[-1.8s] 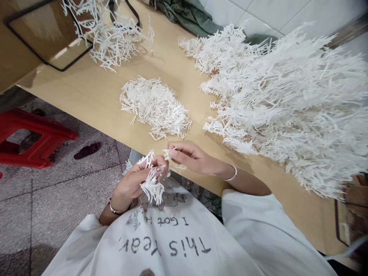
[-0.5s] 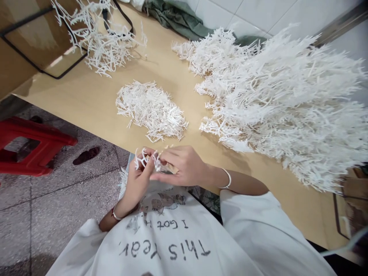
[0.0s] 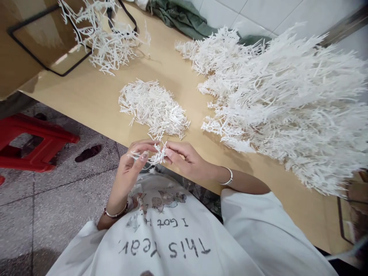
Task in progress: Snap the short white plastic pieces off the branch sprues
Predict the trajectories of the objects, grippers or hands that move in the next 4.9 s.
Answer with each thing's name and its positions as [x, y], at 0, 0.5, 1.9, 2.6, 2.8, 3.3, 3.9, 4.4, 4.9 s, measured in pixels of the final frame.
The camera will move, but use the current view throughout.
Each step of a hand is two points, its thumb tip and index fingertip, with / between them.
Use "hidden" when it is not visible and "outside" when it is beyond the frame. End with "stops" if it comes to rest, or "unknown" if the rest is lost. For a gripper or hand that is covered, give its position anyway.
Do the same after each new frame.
white plastic branch sprue: [151, 156] [146, 159] [149, 159] [148, 161] [149, 156] [143, 155] [147, 166] [145, 157] [147, 165]
left hand: [149, 153]/[156, 153] [156, 159]/[157, 164] [158, 161]/[158, 174] [149, 152]/[149, 166] [151, 148]/[153, 158] [155, 151]/[153, 162] [133, 154]/[144, 164] [142, 152]/[156, 149] [136, 151]/[153, 136]
right hand: [164, 153]/[171, 163] [167, 160]/[160, 158] [159, 159]/[169, 175] [173, 133]/[175, 147] [174, 119]/[176, 121] [159, 163]/[163, 167] [167, 136]/[183, 142] [156, 174]/[165, 160] [156, 163]/[155, 162]

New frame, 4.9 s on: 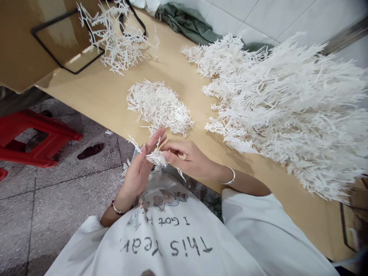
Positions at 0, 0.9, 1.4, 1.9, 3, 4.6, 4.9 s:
white plastic branch sprue: [154, 158] [155, 153] [154, 156] [159, 163] [161, 161] [171, 169] [162, 167]
left hand: [144, 145]/[161, 131] [157, 160]/[159, 162] [161, 163]/[162, 162] [163, 169]/[161, 175] [162, 158]/[154, 169] [148, 187]/[150, 187] [157, 174]/[156, 183]
right hand: [163, 156]/[161, 157] [168, 160]/[170, 160] [167, 154]/[167, 164] [170, 161]/[182, 171] [176, 159]/[184, 171] [165, 200]/[177, 193] [155, 192]/[164, 188]

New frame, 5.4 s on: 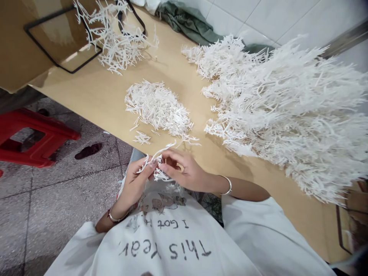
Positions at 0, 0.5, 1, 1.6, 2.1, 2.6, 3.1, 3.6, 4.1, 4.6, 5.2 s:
white plastic branch sprue: [159, 159] [163, 163] [156, 153] [167, 171] [161, 170] [162, 156] [161, 152] [157, 152] [159, 156] [156, 164] [165, 157]
small tuft of short white plastic pieces: [142, 138] [142, 138] [142, 138] [142, 138] [137, 122] hidden hidden hidden hidden hidden hidden
left hand: [154, 162]/[151, 177] [157, 165]/[144, 178] [149, 152]/[147, 167] [166, 171]/[152, 186] [158, 168]/[150, 184] [158, 155]/[156, 170] [156, 154]/[155, 170] [154, 151]/[154, 164] [157, 160]/[155, 173] [156, 165]/[158, 179] [160, 165]/[152, 182]
right hand: [160, 167]/[160, 167] [172, 175]/[182, 178] [200, 116]/[217, 128] [148, 141]/[141, 126] [138, 122]/[129, 114] unknown

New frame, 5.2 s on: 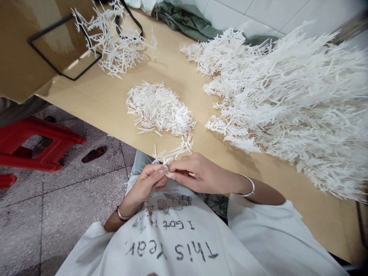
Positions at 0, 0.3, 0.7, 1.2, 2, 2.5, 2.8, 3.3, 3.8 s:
white plastic branch sprue: [168, 159] [168, 162] [168, 164] [168, 167] [163, 164] [158, 158] [157, 157] [160, 155] [161, 154]
left hand: [164, 167]/[156, 183] [162, 169]/[151, 186] [167, 175]/[154, 193] [168, 184]/[162, 201] [161, 176]/[156, 194] [159, 169]/[159, 189] [163, 168]/[167, 188] [168, 167]/[163, 185] [169, 167]/[163, 181]
right hand: [171, 176]/[177, 183] [170, 178]/[177, 185] [173, 177]/[179, 183] [179, 200]/[188, 200] [171, 190]/[183, 202] [184, 130]/[190, 145] [176, 117]/[184, 124] [176, 196]/[180, 175] [172, 177]/[178, 181]

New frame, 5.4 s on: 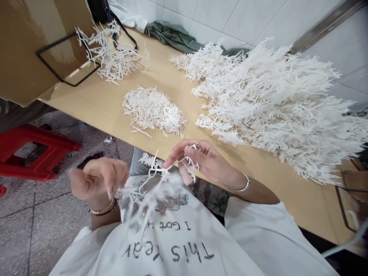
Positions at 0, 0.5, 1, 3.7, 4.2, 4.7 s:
white plastic branch sprue: [158, 178] [137, 216] [140, 152] [156, 145] [154, 143] [152, 153]
left hand: [74, 168]/[114, 188] [129, 179]/[152, 187] [143, 164]/[146, 160] [168, 139]/[159, 156] [160, 135]/[159, 154] [162, 146]/[162, 151]
right hand: [186, 148]/[173, 159] [167, 241]/[162, 243] [155, 205]/[150, 191] [172, 141]/[182, 154] [173, 140]/[171, 151] [168, 145]/[181, 151]

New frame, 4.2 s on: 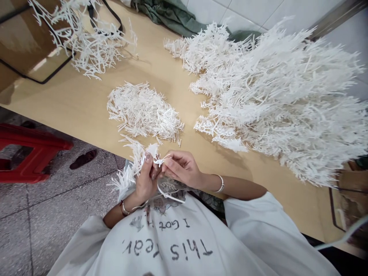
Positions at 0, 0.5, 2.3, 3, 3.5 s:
white plastic branch sprue: [144, 163] [143, 172] [142, 174] [148, 167] [149, 173]
left hand: [151, 154]/[152, 171] [155, 161]/[155, 164] unknown
right hand: [166, 162]/[165, 171] [160, 165]/[176, 171] [163, 170]/[186, 176] [171, 159]/[182, 173] [170, 164]/[190, 170]

